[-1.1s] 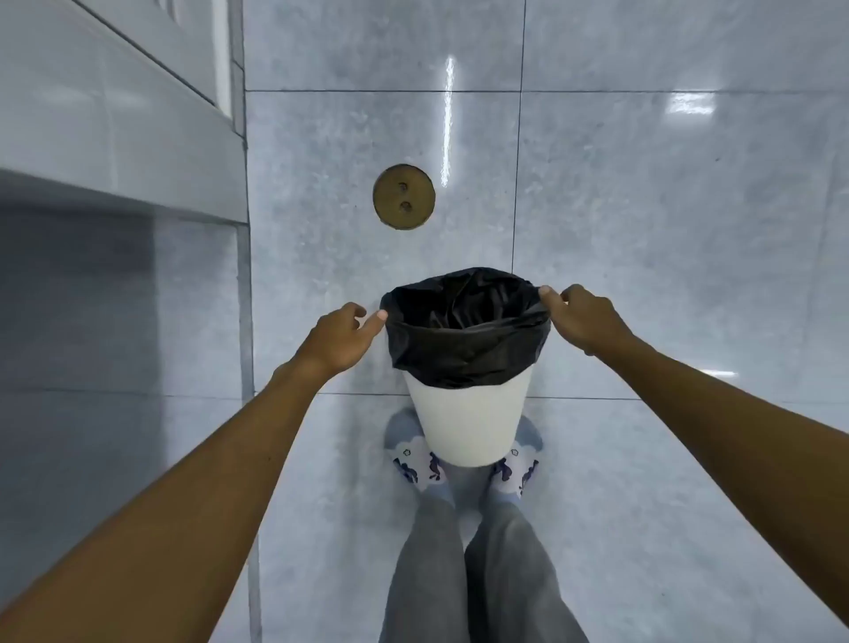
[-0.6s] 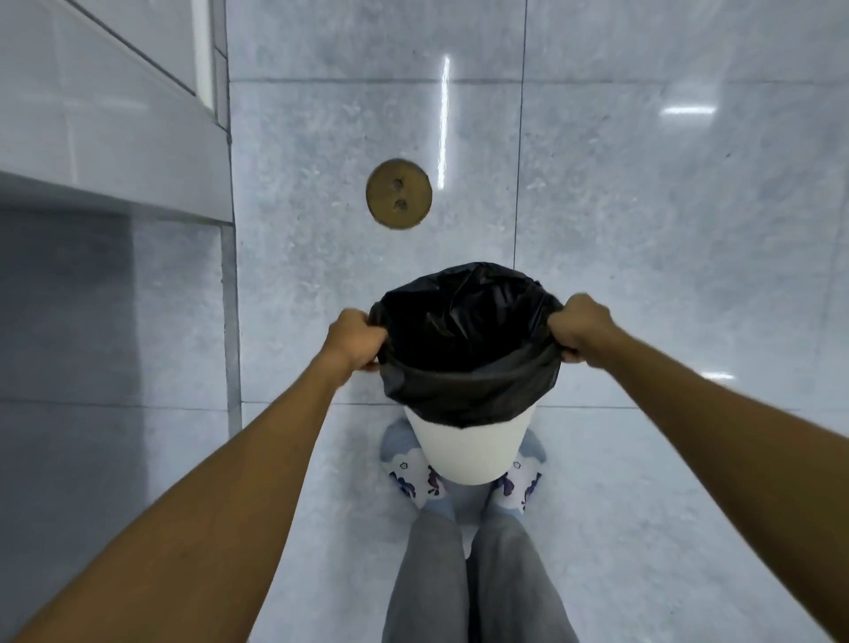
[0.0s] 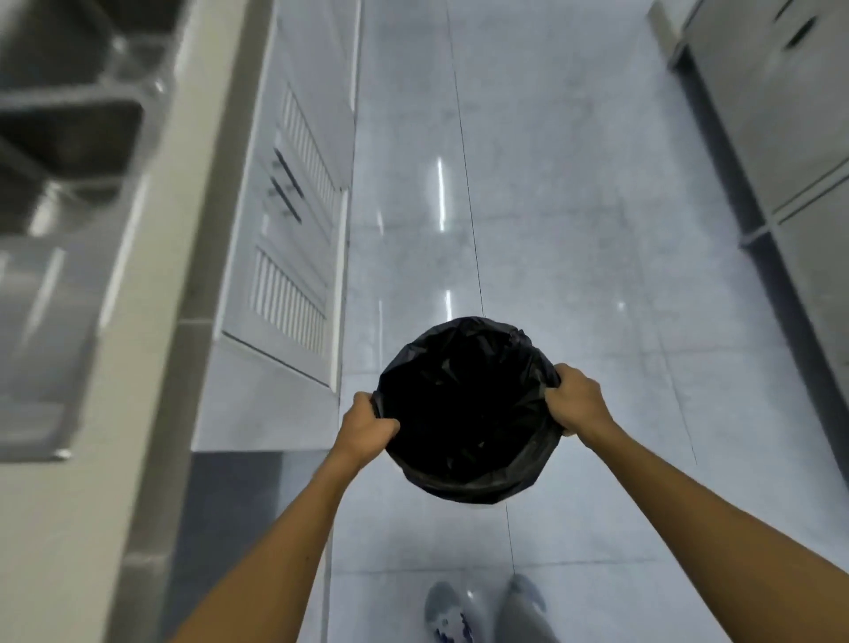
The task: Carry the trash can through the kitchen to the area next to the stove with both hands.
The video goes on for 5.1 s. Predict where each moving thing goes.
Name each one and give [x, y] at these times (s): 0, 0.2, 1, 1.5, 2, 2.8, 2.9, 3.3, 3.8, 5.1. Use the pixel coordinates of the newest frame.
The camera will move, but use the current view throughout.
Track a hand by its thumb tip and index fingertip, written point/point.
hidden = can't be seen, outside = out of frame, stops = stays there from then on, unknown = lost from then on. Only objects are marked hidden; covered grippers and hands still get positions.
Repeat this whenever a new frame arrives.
white trash can with black liner: [468, 410] [492, 307] outside outside outside outside outside outside outside outside
left hand: [392, 422]/[382, 403] [398, 327]/[384, 291] outside outside outside outside outside outside outside outside
right hand: [555, 381]/[547, 379] [600, 270]/[593, 276] outside outside outside outside outside outside outside outside

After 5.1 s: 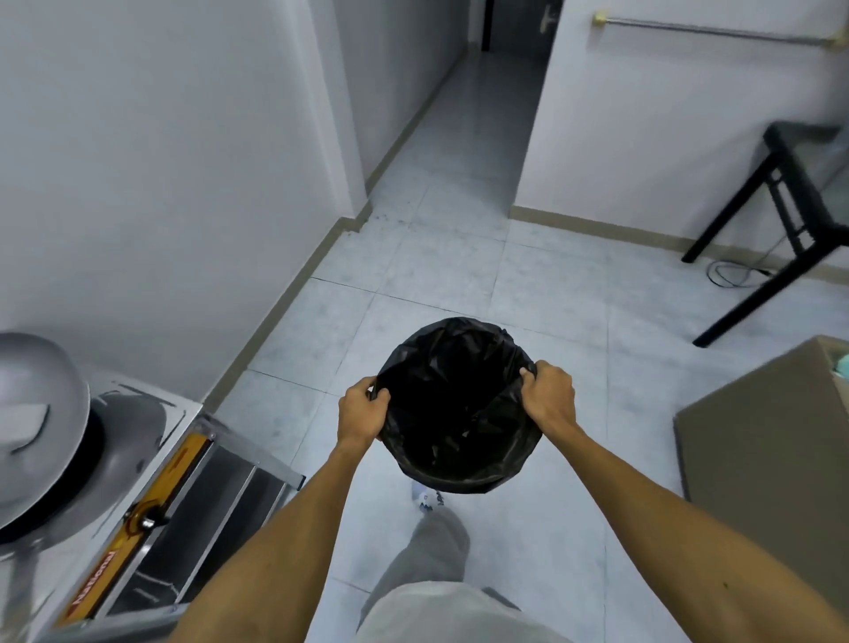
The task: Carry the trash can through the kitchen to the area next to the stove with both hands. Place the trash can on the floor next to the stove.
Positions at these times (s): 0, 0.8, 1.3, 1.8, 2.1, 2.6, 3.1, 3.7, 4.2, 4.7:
white trash can with black liner: [458, 404] [343, 303] [323, 321] [329, 370] [328, 393] [326, 405] [325, 405] [309, 401] [275, 390] [264, 388]
left hand: [384, 391]/[386, 383] [296, 332]/[292, 329] [288, 357]/[281, 363] [309, 401]/[300, 406] [316, 427]/[307, 429] [316, 438]/[310, 439] [323, 429]/[320, 441] [318, 420]/[314, 431] [287, 409]/[281, 421] [278, 403]/[273, 417]
right hand: [527, 370]/[532, 388] [366, 258]/[376, 265] [327, 279]/[337, 283] [331, 333]/[339, 334] [330, 359]/[336, 359] [327, 371]/[332, 371] [337, 381]/[344, 381] [334, 388]/[333, 386] [303, 381]/[302, 377] [298, 377]/[293, 373]

